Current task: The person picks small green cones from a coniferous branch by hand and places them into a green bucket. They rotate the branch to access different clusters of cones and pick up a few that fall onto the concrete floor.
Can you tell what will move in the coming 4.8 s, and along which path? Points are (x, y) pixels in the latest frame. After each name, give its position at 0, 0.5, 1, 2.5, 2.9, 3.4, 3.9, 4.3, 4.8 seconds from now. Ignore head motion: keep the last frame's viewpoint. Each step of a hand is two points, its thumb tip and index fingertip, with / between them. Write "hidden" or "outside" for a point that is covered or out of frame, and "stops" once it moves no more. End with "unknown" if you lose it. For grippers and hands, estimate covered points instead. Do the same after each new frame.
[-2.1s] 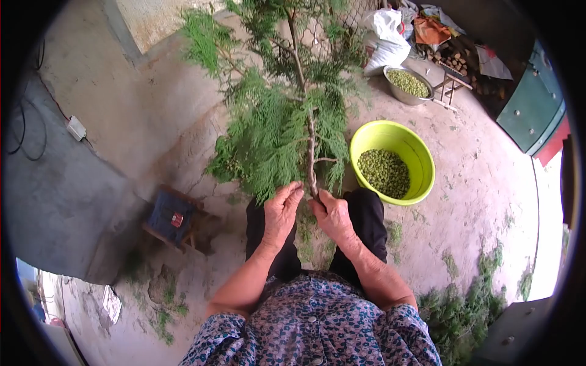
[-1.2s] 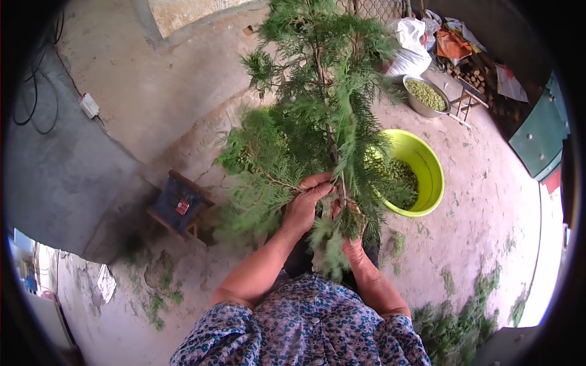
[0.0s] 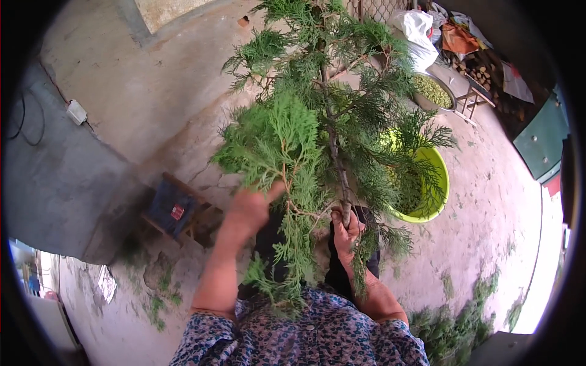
large conifer branch: (330, 133) (313, 131) (305, 130) (288, 125) (298, 135) (311, 143) (311, 155) (310, 152) (319, 141)
left hand: (263, 199)/(273, 187) (275, 90)/(272, 88) (276, 88)/(274, 88) (250, 105)/(255, 102) (241, 133)/(243, 122) (249, 170)/(255, 167) (317, 229)/(327, 197) (354, 233)/(360, 195) (320, 223)/(321, 211)
right hand: (332, 210)/(335, 208) (331, 217)/(331, 212) (330, 217)/(329, 212) (321, 221)/(326, 218) (324, 213)/(326, 205) (330, 207)/(331, 207) (323, 211)/(325, 204) (332, 213)/(330, 204) (350, 209)/(342, 211)

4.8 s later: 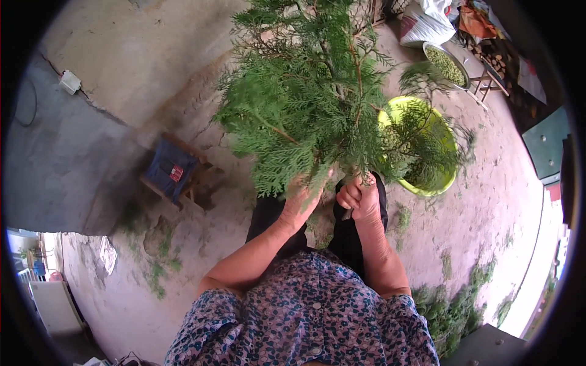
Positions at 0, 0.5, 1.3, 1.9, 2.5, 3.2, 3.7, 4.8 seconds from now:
large conifer branch: (330, 96) (303, 93) (298, 97) (296, 99) (299, 105) (324, 89) (313, 90) (279, 80)
left hand: (327, 185)/(329, 173) (300, 128)/(299, 116) (303, 137)/(300, 122) (299, 135)/(299, 123) (247, 119)/(255, 119) (326, 128)/(327, 115) (307, 141)/(309, 139) (303, 141)/(308, 129)
right hand: (360, 172)/(352, 174) (348, 178)/(347, 191) (306, 197)/(315, 197) (303, 196)/(325, 196) (302, 196)/(307, 204) (305, 193)/(310, 193) (309, 189)/(314, 190) (313, 187)/(320, 178)

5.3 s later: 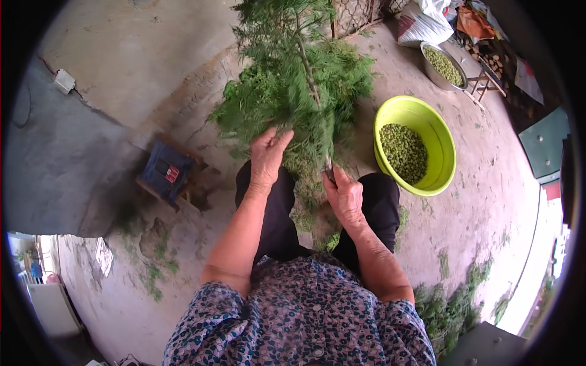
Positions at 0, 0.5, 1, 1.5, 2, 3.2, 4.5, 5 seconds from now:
large conifer branch: (304, 78) (327, 103) (356, 73) (316, 91) (277, 130) (290, 132) (288, 133) (283, 126)
left hand: (290, 134)/(289, 127) (250, 129)/(250, 122) (259, 132)/(265, 134) (265, 140)/(271, 135) (256, 126)/(274, 122) (280, 149)/(298, 137) (286, 143)/(305, 130) (278, 134)/(299, 128)
right hand: (327, 176)/(333, 170) (340, 163)/(345, 162) (369, 136)/(367, 145) (343, 162)/(340, 151) (322, 180)/(329, 165) (308, 177)/(301, 170) (306, 180)/(309, 182) (313, 153)/(318, 131)

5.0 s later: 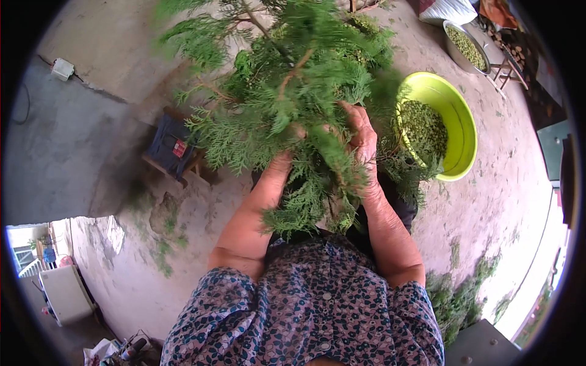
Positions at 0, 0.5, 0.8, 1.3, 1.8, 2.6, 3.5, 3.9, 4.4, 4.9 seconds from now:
large conifer branch: (298, 96) (315, 93) (312, 98) (313, 99) (313, 96) (319, 99) (315, 96) (316, 93) (330, 91) (339, 79)
left hand: (293, 105)/(316, 99) (319, 125)/(325, 113) (309, 133)/(324, 119) (302, 115)/(315, 100) (299, 116)/(312, 100) (309, 140)/(315, 111) (309, 122)/(316, 102) (307, 146)/(320, 95) (311, 131)/(320, 108) (317, 121)/(332, 107)
right hand: (331, 126)/(337, 103) (344, 115)/(336, 120) (337, 134)/(335, 128) (417, 112)/(425, 103) (345, 115)/(343, 101) (329, 112)/(321, 98) (317, 114)/(318, 107) (323, 116)/(323, 100) (367, 103)/(372, 81) (378, 102)/(358, 79)

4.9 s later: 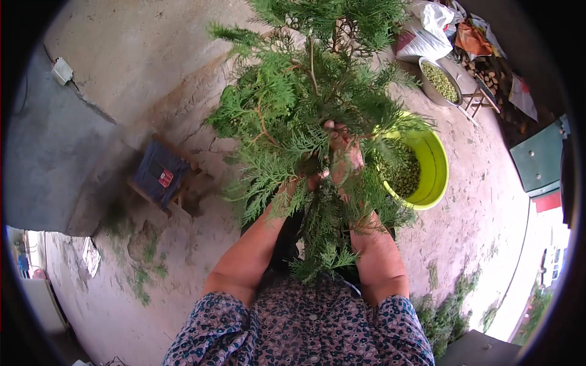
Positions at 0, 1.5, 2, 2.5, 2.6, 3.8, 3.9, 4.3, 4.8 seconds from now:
large conifer branch: (319, 124) (283, 148) (279, 139) (418, 139) (467, 174) outside outside outside outside
left hand: (297, 162)/(310, 149) (261, 143)/(270, 131) (263, 137)/(274, 132) (285, 127)/(289, 118) (295, 126)/(299, 118) (311, 131)/(313, 122) (313, 134)/(316, 124) (298, 130)/(300, 119) (258, 129)/(261, 117)
right hand: (353, 145)/(336, 125) (342, 194)/(352, 178) (330, 204)/(327, 208) (421, 212)/(413, 218) (443, 230)/(433, 239) outside outside (424, 293)/(423, 292) (342, 167)/(344, 157)

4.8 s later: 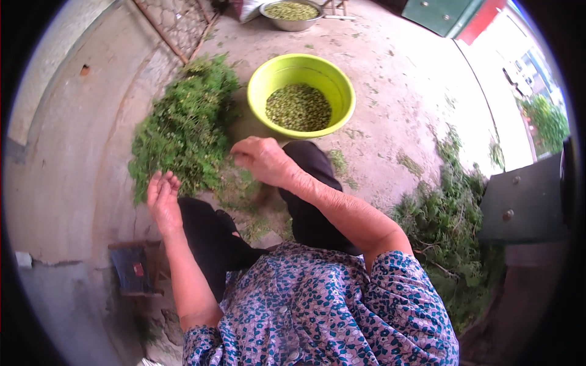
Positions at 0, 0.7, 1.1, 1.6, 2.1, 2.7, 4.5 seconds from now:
small conifer sprig with cones: hidden hidden hidden hidden hidden (214, 169) (174, 135)
left hand: (165, 182)/(160, 171) (143, 200)/(140, 194) (134, 179)/(133, 177) (227, 160)/(228, 156) (220, 168)/(221, 163) (233, 183)/(228, 178) (181, 140)/(170, 128)
right hand: (240, 159)/(235, 149) (272, 235)/(271, 232) (266, 239)/(264, 235) (243, 218)/(242, 213) (256, 223)/(257, 219) (224, 185)/(221, 180) (168, 125)/(162, 117)

